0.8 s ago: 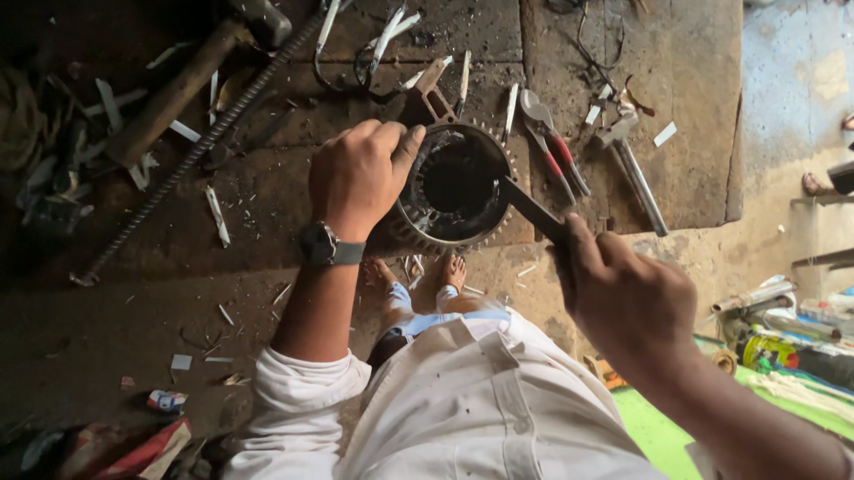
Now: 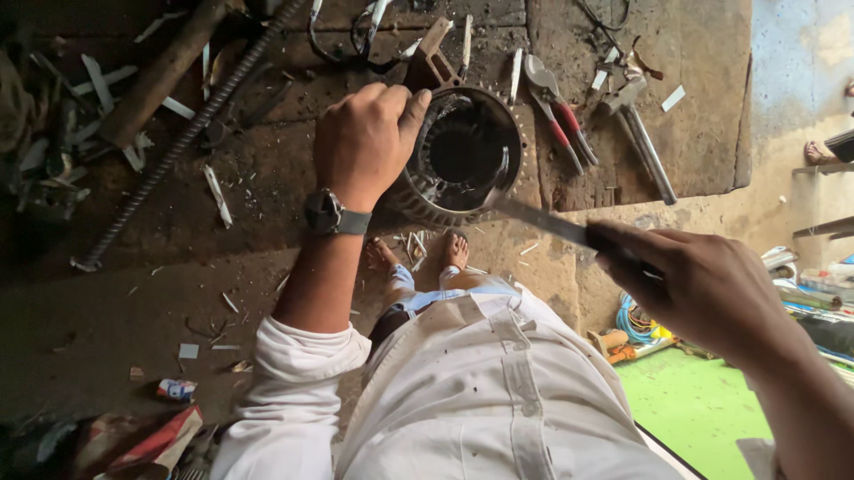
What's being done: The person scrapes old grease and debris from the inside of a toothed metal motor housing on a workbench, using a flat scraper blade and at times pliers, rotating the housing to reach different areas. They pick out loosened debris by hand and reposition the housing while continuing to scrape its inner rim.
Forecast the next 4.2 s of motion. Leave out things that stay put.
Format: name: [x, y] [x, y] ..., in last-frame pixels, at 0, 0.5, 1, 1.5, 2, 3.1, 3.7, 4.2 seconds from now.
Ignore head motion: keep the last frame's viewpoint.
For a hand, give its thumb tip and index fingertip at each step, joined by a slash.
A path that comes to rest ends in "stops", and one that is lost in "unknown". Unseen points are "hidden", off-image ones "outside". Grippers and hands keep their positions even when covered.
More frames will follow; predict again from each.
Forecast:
toothed metal motor housing: [456, 153] [456, 152] [459, 150] [458, 151] [459, 151] [468, 144] [459, 139] [445, 135]
flat metal scraper blade: [554, 224] [552, 213] [540, 219] [528, 197] [513, 205] [511, 191] [552, 133] hidden
left hand: [428, 94]/[399, 113] [425, 95]/[402, 114] [424, 94]/[403, 116] [422, 96]/[404, 112] [423, 100]/[407, 106] [435, 98]/[418, 88] [529, 148]/[487, 170] [504, 162]/[490, 175]
right hand: [600, 268]/[590, 225] [611, 244]/[588, 210] [586, 264]/[574, 226] [559, 250]/[564, 204] [512, 228]/[523, 221] [519, 208]/[530, 184] [559, 144]/[559, 121] [479, 137]/[482, 143]

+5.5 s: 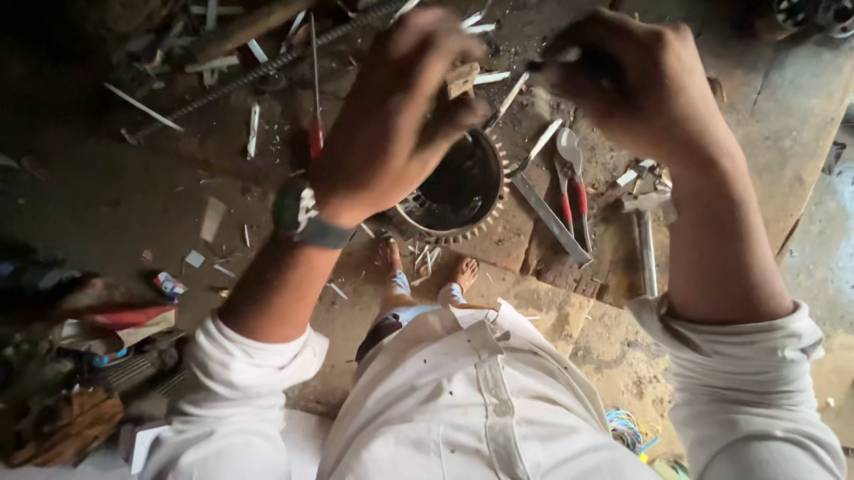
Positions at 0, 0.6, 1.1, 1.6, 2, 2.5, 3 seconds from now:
red-handled screwdriver: [316, 107] [316, 107] [312, 115] [496, 206] [563, 278] [534, 256] [570, 264]
black wire coil with white insulation: [563, 59] [526, 83] stops
left hand: [475, 105]/[458, 65] [310, 183]/[308, 176] [340, 141]/[309, 135] [395, 203]/[395, 151] [410, 109]/[399, 78] [433, 118]/[413, 127] [429, 117]/[411, 128]
right hand: [558, 55]/[555, 39] [566, 133]/[580, 106] [551, 243]/[554, 226] [538, 244]/[540, 191] [584, 342]/[588, 287] [553, 315]/[561, 262] [595, 311]/[597, 273]

